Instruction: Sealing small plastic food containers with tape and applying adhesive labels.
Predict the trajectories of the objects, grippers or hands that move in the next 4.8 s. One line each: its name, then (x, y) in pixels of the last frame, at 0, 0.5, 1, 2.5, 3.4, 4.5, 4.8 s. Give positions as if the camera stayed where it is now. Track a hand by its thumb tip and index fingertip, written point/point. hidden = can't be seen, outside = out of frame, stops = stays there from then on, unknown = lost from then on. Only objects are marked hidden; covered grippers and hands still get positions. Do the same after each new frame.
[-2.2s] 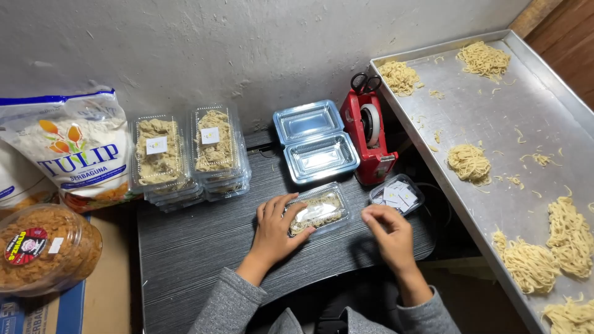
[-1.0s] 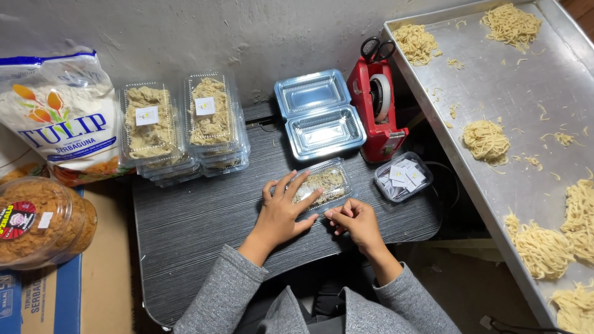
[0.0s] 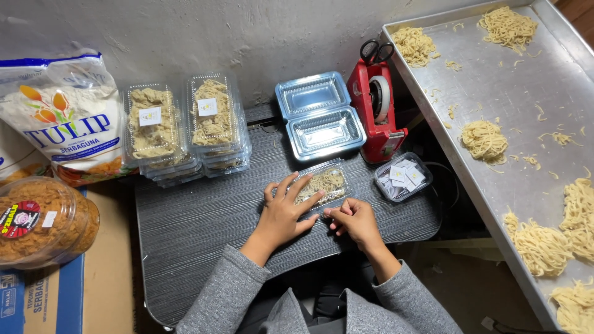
left hand: (318, 216)/(322, 195) (319, 215)/(322, 196) (326, 213)/(323, 194) (321, 208)/(322, 196) (325, 214)/(323, 195) (313, 203)/(303, 176) (309, 202)/(301, 176)
right hand: (326, 211)/(349, 216) (326, 213)/(347, 218) (326, 213)/(346, 219) (336, 219)/(354, 229) (338, 229)/(352, 237) (399, 135)/(409, 127) (402, 134)/(416, 132)

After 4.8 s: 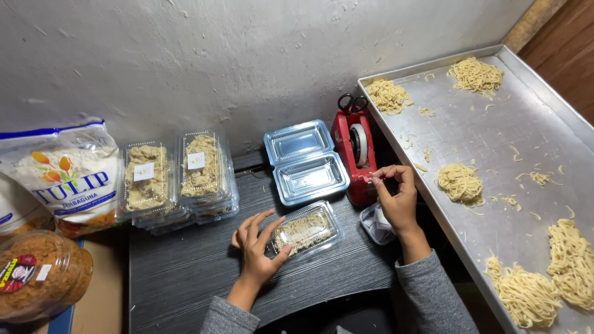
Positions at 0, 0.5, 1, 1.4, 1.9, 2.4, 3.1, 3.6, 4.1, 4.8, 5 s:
clear plastic container of noodles: (304, 232) (303, 231) (305, 232) (305, 232) (305, 232) (305, 232) (306, 231) (301, 228) (288, 231) stops
piece of clear tape: hidden hidden hidden hidden hidden hidden (370, 183) (369, 188) (331, 250) (322, 248) (319, 247)
left hand: (291, 247)/(283, 220) (290, 246)/(284, 222) (292, 246)/(287, 225) (295, 249)/(290, 230) (301, 254)/(295, 232) (307, 262)/(303, 232) (307, 263)/(305, 231) (291, 250)/(301, 230) (268, 244)/(289, 235) (317, 250)/(316, 251) (312, 247)/(310, 249)
right hand: (376, 178)/(388, 177) (376, 185)/(388, 184) (374, 186)/(384, 187) (374, 186)/(385, 187) (374, 185)/(385, 185) (372, 185)/(384, 186) (371, 187)/(383, 186) (372, 189)/(382, 189) (333, 250)/(340, 235) (325, 249)/(327, 231) (325, 250)/(323, 240)

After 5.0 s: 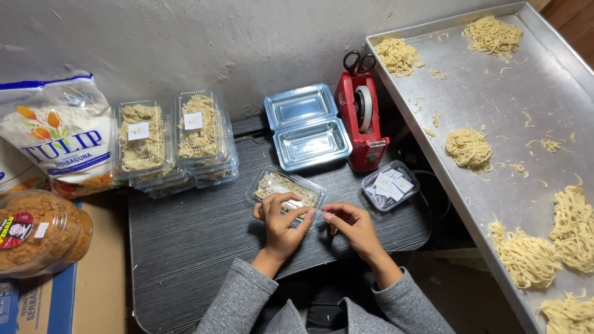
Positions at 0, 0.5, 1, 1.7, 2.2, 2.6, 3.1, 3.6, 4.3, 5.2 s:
left hand: (312, 211)/(309, 214) (315, 212)/(313, 201) (310, 209)/(310, 193) stops
right hand: (325, 216)/(323, 206) (324, 216)/(324, 217) (323, 216)/(320, 215) (323, 212)/(321, 214) (322, 212)/(321, 214) (320, 214)/(320, 215) (319, 213)/(319, 216) (323, 214)/(323, 220) (328, 219)/(322, 214) (324, 215)/(319, 213)

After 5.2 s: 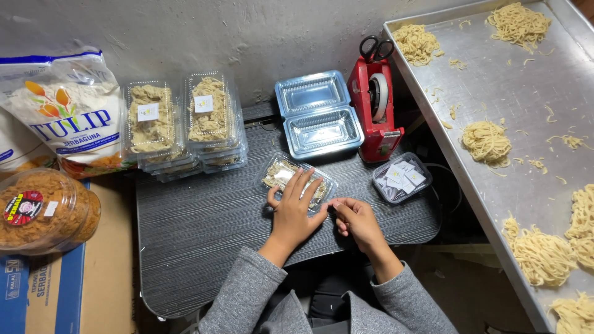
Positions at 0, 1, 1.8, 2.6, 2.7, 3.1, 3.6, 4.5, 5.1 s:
clear plastic container of noodles: (295, 183) (296, 183) (311, 201) (309, 205) (309, 205) (309, 206) (309, 203) (310, 204) (312, 218)
piece of clear tape: hidden hidden hidden hidden hidden hidden (397, 136) (395, 139) (372, 178)
left hand: (326, 202)/(321, 180) (323, 200)/(321, 179) (285, 205)/(281, 201) (282, 216)/(278, 226) (281, 216)/(278, 226) (281, 217)/(278, 227) (281, 215)/(279, 224) (284, 214)/(281, 221) (303, 247)/(304, 223)
right hand: (335, 204)/(330, 202) (328, 203)/(326, 210) (351, 198)/(346, 194) (389, 134)/(397, 108) (387, 134)/(398, 107) (390, 129)/(401, 115) (400, 135)/(408, 128) (394, 141)/(407, 142) (373, 178)/(383, 179)

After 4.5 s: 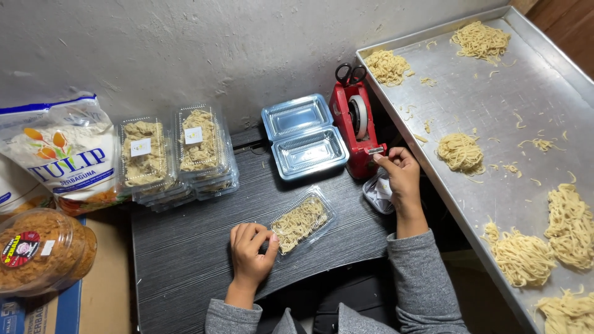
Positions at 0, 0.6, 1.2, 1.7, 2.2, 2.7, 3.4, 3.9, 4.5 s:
clear plastic container of noodles: (300, 223) (306, 236) (296, 214) stops
piece of clear tape: (376, 154) (357, 193) (335, 230) (318, 249) (313, 250) (314, 248) (313, 245) (318, 249) (314, 246)
left hand: (275, 235)/(273, 241) (296, 266)/(295, 242) (311, 247)/(307, 209) (310, 246)/(308, 213) (311, 255)/(315, 220) (317, 250)/(315, 219) (315, 243)/(315, 218) stops
right hand: (375, 156)/(388, 156) (358, 193)/(368, 193) (336, 233)/(346, 226) (321, 250)/(345, 252) (319, 251)/(345, 257) (318, 251)/(343, 256) (319, 250)/(341, 252) (331, 251)/(352, 256) (327, 254)/(345, 262)

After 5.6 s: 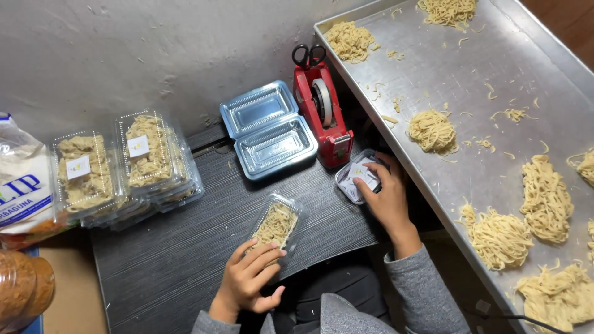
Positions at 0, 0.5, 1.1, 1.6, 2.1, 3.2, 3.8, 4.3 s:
clear plastic container of noodles: (276, 228) (266, 218) (257, 223) stops
small white square label: hidden (366, 173) (337, 164) (302, 153) (297, 152) (292, 149) (295, 150) (268, 132)
piece of clear tape: hidden hidden hidden hidden hidden (339, 145) (343, 145) (290, 137)
left hand: (284, 285)/(278, 269) (259, 244)/(264, 224) (330, 161)/(330, 157) (297, 157)/(300, 154) (292, 156)/(293, 154) (288, 152)/(289, 152) (291, 155)/(292, 153) (258, 140)/(256, 129)
right hand: (357, 180)/(365, 166) (365, 172)/(362, 167) (351, 161)/(349, 151) (338, 140)/(344, 107) (335, 138)/(337, 125) (338, 147)/(350, 144) (341, 147)/(354, 148) (300, 141)/(320, 143)

